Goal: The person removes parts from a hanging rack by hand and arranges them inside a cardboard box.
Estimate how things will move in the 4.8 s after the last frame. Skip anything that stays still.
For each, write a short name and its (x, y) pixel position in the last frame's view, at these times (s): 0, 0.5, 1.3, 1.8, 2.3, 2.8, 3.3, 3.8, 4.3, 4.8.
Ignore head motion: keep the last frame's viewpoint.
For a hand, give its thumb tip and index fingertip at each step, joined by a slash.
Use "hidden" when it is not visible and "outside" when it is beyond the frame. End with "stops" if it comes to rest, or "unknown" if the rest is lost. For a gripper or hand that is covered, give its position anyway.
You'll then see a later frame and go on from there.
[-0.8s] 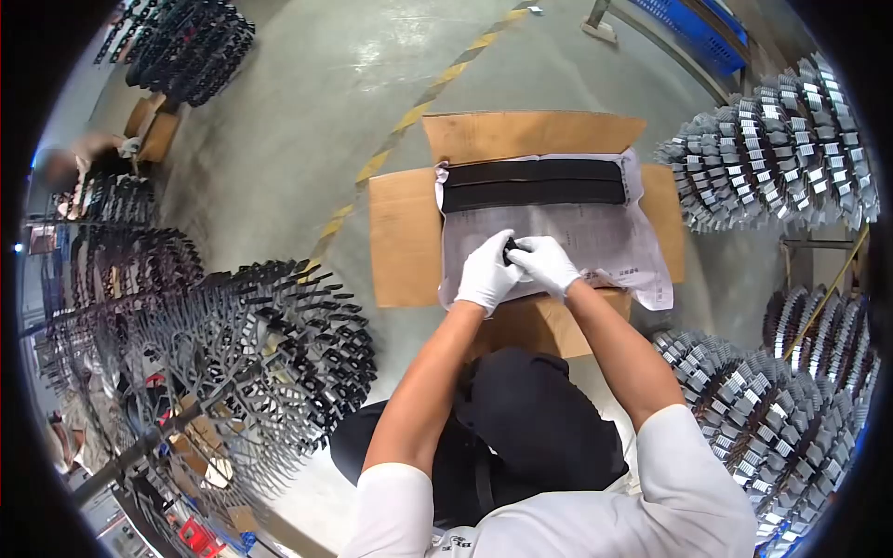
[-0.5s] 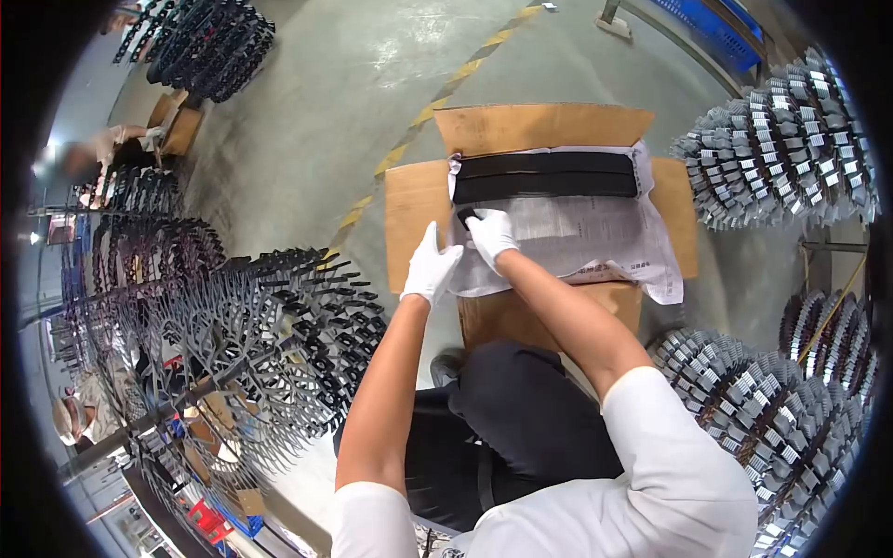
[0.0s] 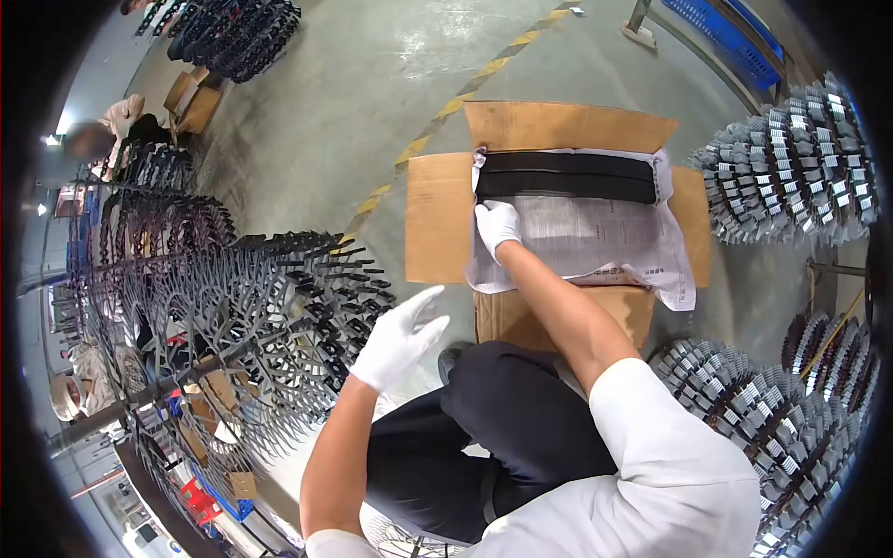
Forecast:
gray pronged hanging rack: (248, 342) (248, 342) (248, 342) (227, 348) (231, 402) (212, 397) (230, 357) stops
left hand: (444, 324)/(437, 292) (329, 450)/(317, 425) (206, 555)/(190, 548) (173, 488)/(169, 473) (193, 516)/(194, 504) (141, 478)/(153, 464) (355, 380)/(341, 367) (332, 321)/(323, 320) (337, 336)/(320, 343) (338, 327)/(324, 332)
right hand: (477, 207)/(481, 207) (482, 204)/(480, 208) (504, 208)/(501, 203) (302, 393)/(305, 378) (327, 403)/(335, 390) (347, 345)/(360, 345) (346, 335)/(356, 325) (326, 325)/(331, 322) (330, 344)/(334, 337) (338, 340)/(342, 334)

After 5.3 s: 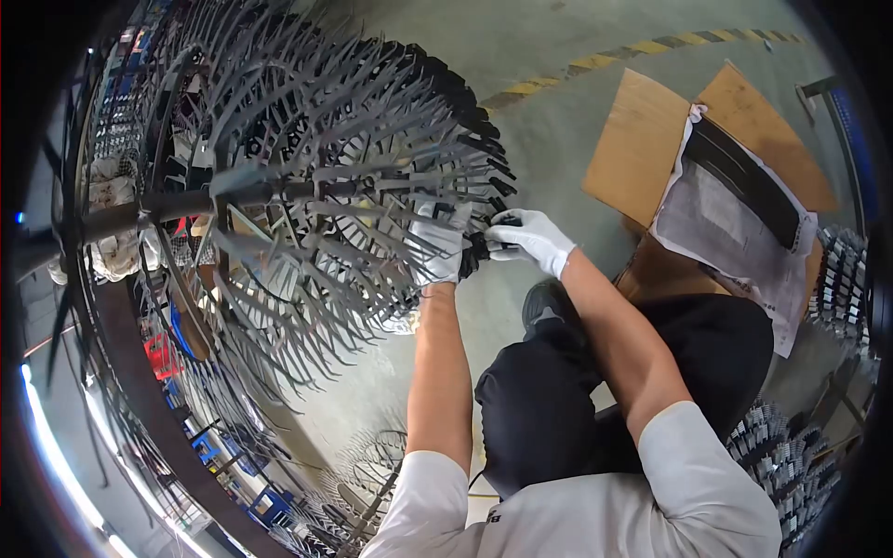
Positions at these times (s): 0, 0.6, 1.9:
second stack of small black parts: (474, 246) (485, 239) (616, 332)
left hand: (466, 212)/(437, 213) (465, 225)/(458, 216) (605, 322)/(614, 259)
right hand: (491, 229)/(491, 225) (479, 230)/(476, 220) (596, 326)/(565, 290)

